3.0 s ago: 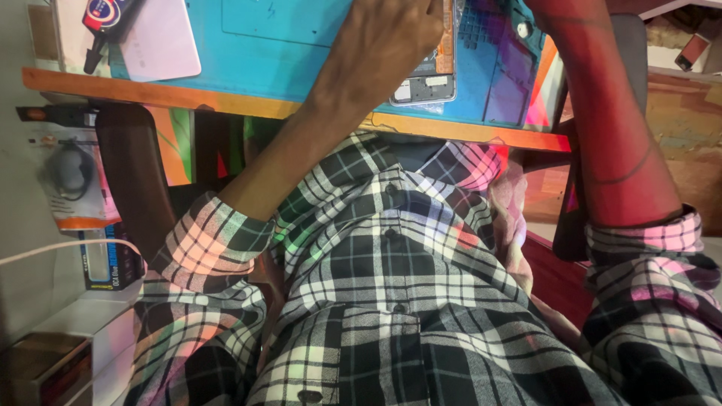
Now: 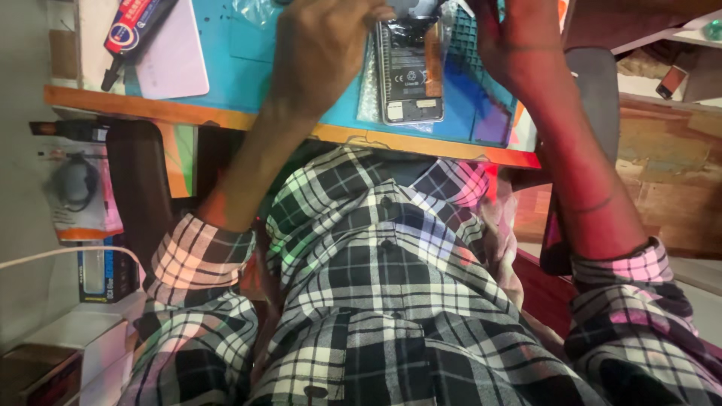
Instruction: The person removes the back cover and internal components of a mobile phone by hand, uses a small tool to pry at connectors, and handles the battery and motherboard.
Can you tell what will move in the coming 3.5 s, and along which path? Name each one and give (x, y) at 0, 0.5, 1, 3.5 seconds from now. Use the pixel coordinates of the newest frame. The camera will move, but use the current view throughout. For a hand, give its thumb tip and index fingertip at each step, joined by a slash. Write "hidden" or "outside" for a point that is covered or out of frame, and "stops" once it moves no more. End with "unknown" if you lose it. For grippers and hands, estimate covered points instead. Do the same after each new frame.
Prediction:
left hand: (383, 10)/(380, 2) (402, 64)/(411, 56) (396, 59)/(421, 48) (403, 60)/(416, 58)

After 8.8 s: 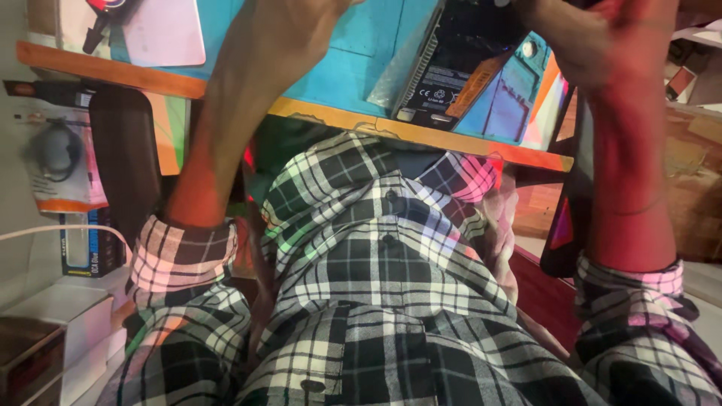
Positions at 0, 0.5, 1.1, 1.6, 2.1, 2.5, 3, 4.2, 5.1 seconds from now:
opened smartphone with exposed battery: (463, 54) (461, 53) (458, 55) (472, 57) (474, 65) (478, 69) (476, 57) (465, 57) (446, 60)
small screwdriver with silver cap: hidden hidden (582, 1) (574, 33) (562, 51) (565, 59) (570, 42) (568, 28) (558, 35)
left hand: outside (352, 25)/(353, 6) (437, 12)/(438, 2) (473, 24)/(455, 4) (482, 48)/(462, 24) (497, 49)/(480, 28) (495, 32)/(474, 24) (445, 20)/(428, 36) unknown
right hand: outside outside (531, 0)/(523, 9) (531, 52)/(568, 19) (515, 41)/(531, 23) (519, 45)/(528, 31) (528, 31)/(521, 37) (542, 17)/(539, 26) (516, 23)/(515, 36)

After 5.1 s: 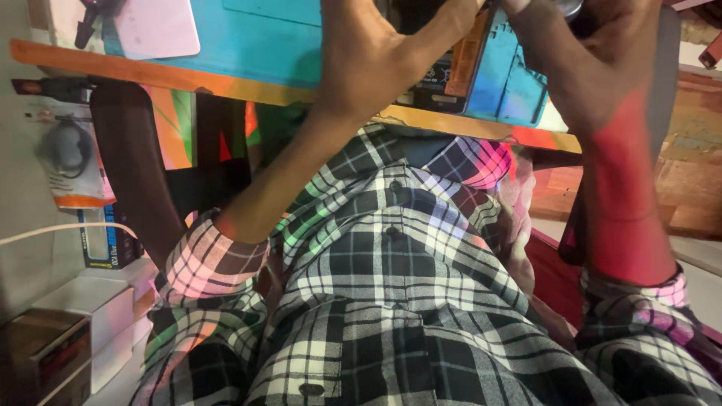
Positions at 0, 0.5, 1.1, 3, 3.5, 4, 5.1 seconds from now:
small screwdriver with silver cap: (567, 6) (569, 22) (572, 33) (572, 1) hidden hidden outside
right hand: outside/(519, 8) (528, 22)/(525, 29) (521, 9)/(526, 21) outside/(533, 3) outside/(530, 14) outside/(512, 11) outside/(519, 0)

